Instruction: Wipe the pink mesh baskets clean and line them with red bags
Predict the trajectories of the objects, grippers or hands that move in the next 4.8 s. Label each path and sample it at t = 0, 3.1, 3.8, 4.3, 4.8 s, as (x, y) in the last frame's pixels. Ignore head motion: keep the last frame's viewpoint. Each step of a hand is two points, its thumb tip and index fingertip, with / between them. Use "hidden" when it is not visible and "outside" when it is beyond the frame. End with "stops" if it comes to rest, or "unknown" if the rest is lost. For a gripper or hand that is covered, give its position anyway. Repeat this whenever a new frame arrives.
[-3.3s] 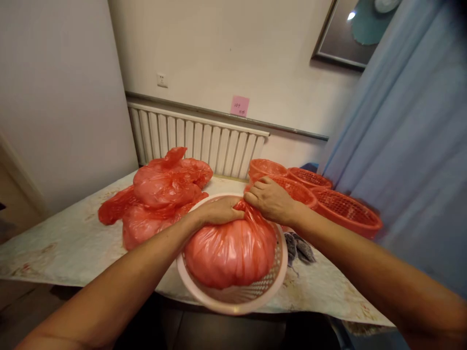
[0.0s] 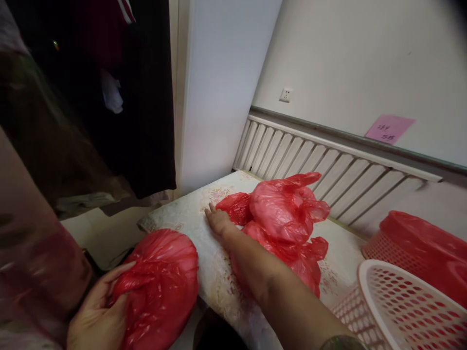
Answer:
pale pink mesh basket: (398, 313) (398, 313) (398, 313) (398, 313) (405, 341)
left hand: (137, 288)/(131, 263) (241, 210)/(238, 202) outside outside outside
right hand: (212, 217)/(206, 211) (236, 326)/(234, 313) outside outside outside

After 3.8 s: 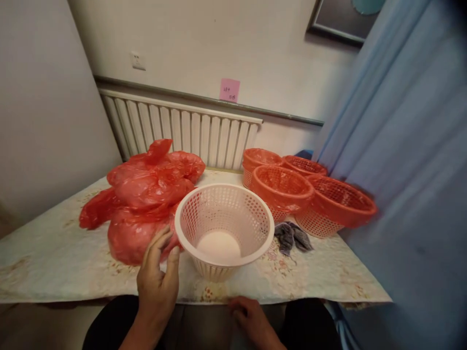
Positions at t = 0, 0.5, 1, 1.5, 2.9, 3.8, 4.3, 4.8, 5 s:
pale pink mesh basket: (223, 231) (223, 231) (220, 227) (220, 228) (222, 223) (224, 224) (223, 230) (224, 221) (225, 223)
gray cleaning cloth: (292, 237) (292, 237) (292, 237) (286, 246) (254, 265) (240, 280) (261, 264) (230, 288) (240, 278)
left hand: (176, 248)/(172, 231) (221, 267)/(226, 252) (216, 261)/(223, 252) (217, 261)/(222, 252) (230, 262)/(229, 267) (216, 263)/(214, 268) (205, 252)/(201, 262) (213, 258)/(211, 269) (208, 253)/(204, 262)
right hand: (234, 314)/(228, 314) (275, 255)/(275, 242) (288, 239)/(289, 227) (285, 259)/(278, 257) (238, 274)/(235, 250) (210, 277)/(225, 264) (260, 258)/(251, 248) (219, 270)/(224, 269) (230, 268)/(231, 259)

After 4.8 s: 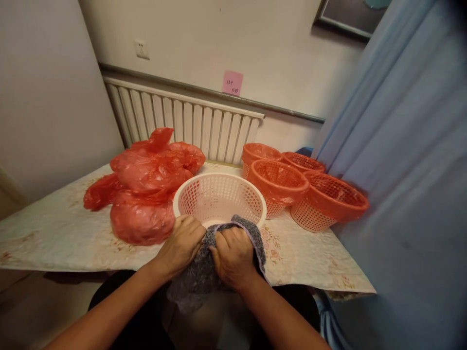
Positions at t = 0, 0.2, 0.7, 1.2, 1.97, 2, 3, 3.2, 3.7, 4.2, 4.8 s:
pale pink mesh basket: (220, 208) (220, 210) (218, 213) (218, 212) (220, 210) (220, 210) (218, 211) (220, 212) (212, 210) (235, 233) (232, 228)
gray cleaning cloth: (217, 258) (228, 251) (243, 241) (241, 237) (235, 241) (237, 240) (247, 234) (257, 236) (291, 238) (260, 241) (252, 233)
left hand: (206, 236)/(203, 245) (201, 231)/(197, 240) (205, 235)/(202, 239) (199, 226)/(192, 234) (203, 226)/(199, 234) (202, 224)/(198, 233) (202, 227)/(197, 235) (201, 227)/(195, 235) (205, 218)/(206, 221) (221, 239)/(224, 243) (220, 246)/(223, 239)
right hand: (210, 245)/(215, 246) (220, 244)/(223, 238) (235, 243)/(232, 234) (241, 240)/(235, 230) (231, 239)/(229, 230) (236, 239)/(232, 229) (254, 226)/(245, 217) (274, 208)/(266, 203) (317, 217)/(313, 219) (253, 224)/(244, 219) (235, 220)/(229, 206)

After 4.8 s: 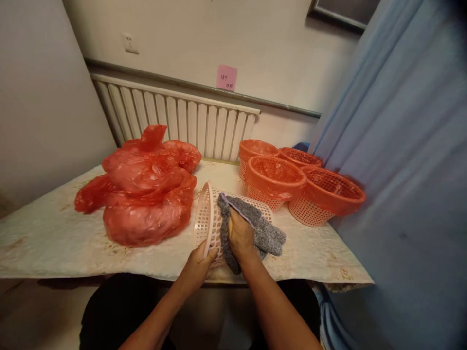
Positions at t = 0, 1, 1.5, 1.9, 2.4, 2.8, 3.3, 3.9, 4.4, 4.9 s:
gray cleaning cloth: (250, 230) (247, 252) (240, 235) (242, 234) (255, 238) (268, 243) (235, 253) (240, 239) (245, 238) (266, 237)
left hand: (217, 246)/(220, 238) (216, 254)/(221, 245) (217, 259)/(221, 252) (221, 253)/(223, 240) (224, 239)/(226, 225) (223, 246)/(225, 231) (223, 251)/(229, 231) (223, 263)/(232, 247) (228, 252)/(229, 221) (229, 254)/(231, 224)
right hand: (231, 218)/(225, 204) (242, 245)/(239, 239) (221, 209)/(218, 207) (221, 207)/(218, 211) (238, 211)/(236, 212) (280, 215)/(276, 216) (233, 244)/(229, 242) (220, 202)/(219, 207) (222, 206)/(221, 211) (262, 206)/(262, 207)

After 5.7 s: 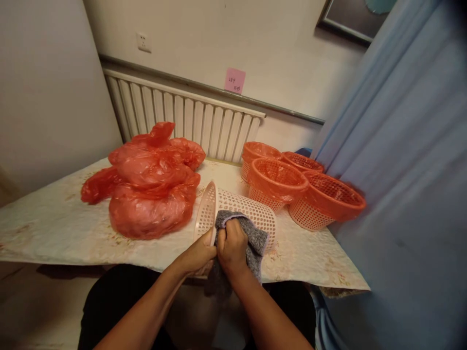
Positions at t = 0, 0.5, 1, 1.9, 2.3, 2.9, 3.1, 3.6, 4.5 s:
gray cleaning cloth: (239, 245) (256, 235) (266, 240) (240, 237) (243, 236) (259, 237) (267, 236) (244, 250) (255, 247)
left hand: (223, 248)/(231, 229) (226, 257)/(235, 238) (224, 256)/(234, 242) (225, 266)/(236, 252) (229, 271)/(238, 252) (235, 254)/(237, 222) (237, 254)/(238, 223) (238, 254)/(240, 234) (231, 257)/(240, 243)
right hand: (227, 228)/(220, 233) (243, 200)/(242, 203) (283, 211)/(279, 212) (228, 213)/(222, 216) (228, 202)/(223, 206) (251, 207)/(248, 208) (271, 206)/(269, 205) (249, 238)/(246, 240) (271, 226)/(269, 225)

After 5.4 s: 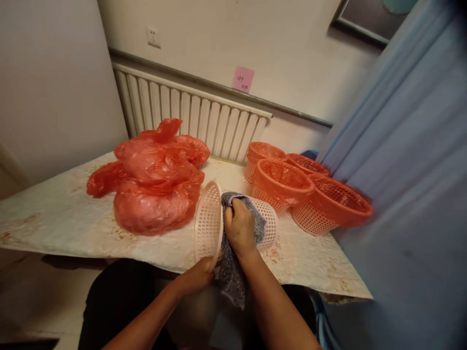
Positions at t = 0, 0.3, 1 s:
gray cleaning cloth: (239, 241) (237, 239) (259, 242)
left hand: (221, 276)/(235, 267) (223, 265)/(234, 246) (238, 251)/(243, 230)
right hand: (231, 209)/(227, 213) (230, 215)/(225, 219) (270, 210)/(268, 208)

